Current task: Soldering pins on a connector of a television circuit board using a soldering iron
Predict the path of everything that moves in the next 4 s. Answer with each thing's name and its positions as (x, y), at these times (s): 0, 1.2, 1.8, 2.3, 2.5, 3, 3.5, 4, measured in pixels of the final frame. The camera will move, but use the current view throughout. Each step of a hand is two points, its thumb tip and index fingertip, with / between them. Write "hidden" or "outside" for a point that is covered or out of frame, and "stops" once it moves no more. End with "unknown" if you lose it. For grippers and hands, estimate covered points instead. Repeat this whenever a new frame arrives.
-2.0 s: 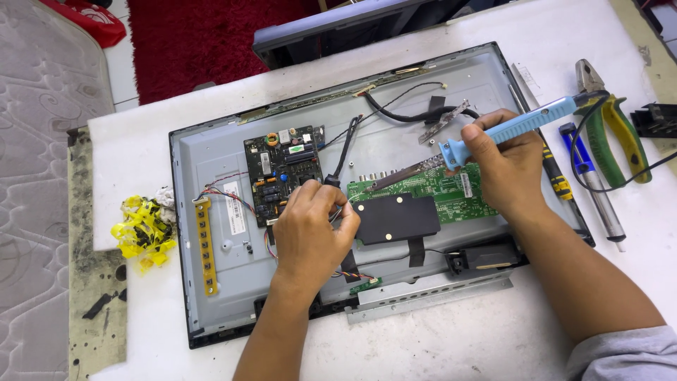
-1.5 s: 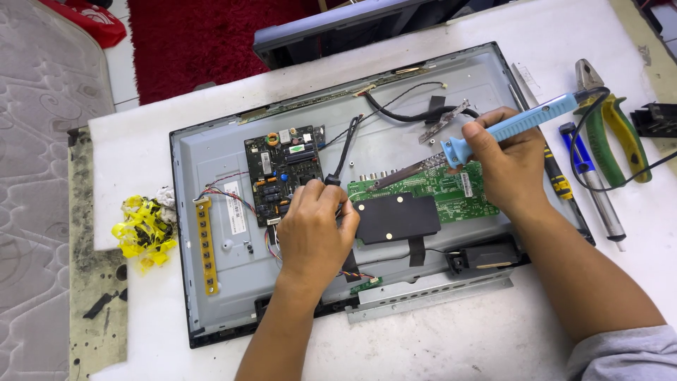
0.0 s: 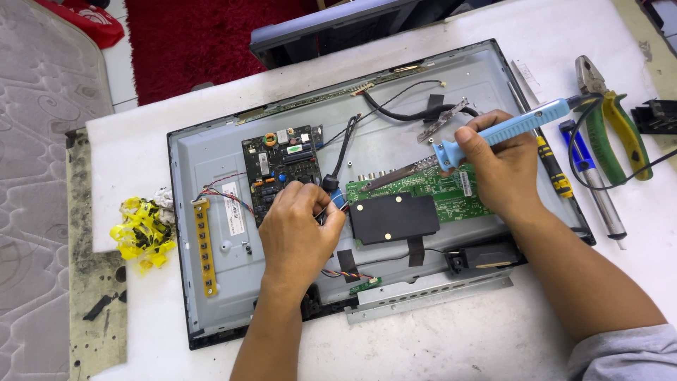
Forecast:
light blue soldering iron: (467, 145) (468, 146) (483, 137) (536, 109) (522, 120) (518, 126) (527, 126) (535, 126)
thin white and black wires: (323, 212) (331, 217) (330, 208) hidden hidden hidden (383, 199) (327, 229)
left hand: (327, 209)/(329, 209) (334, 212)/(335, 212) (335, 202)/(335, 201) (373, 182)/(366, 187) (370, 191)/(370, 188) (384, 193)/(385, 190) (394, 193)/(391, 195) (412, 192)/(407, 195)
right hand: (447, 127)/(453, 137) (449, 128)/(454, 138) (471, 117)/(474, 131) (532, 70)/(537, 95) (526, 82)/(512, 110) (523, 93)/(508, 119) (533, 94)/(527, 120) (541, 90)/(535, 119)

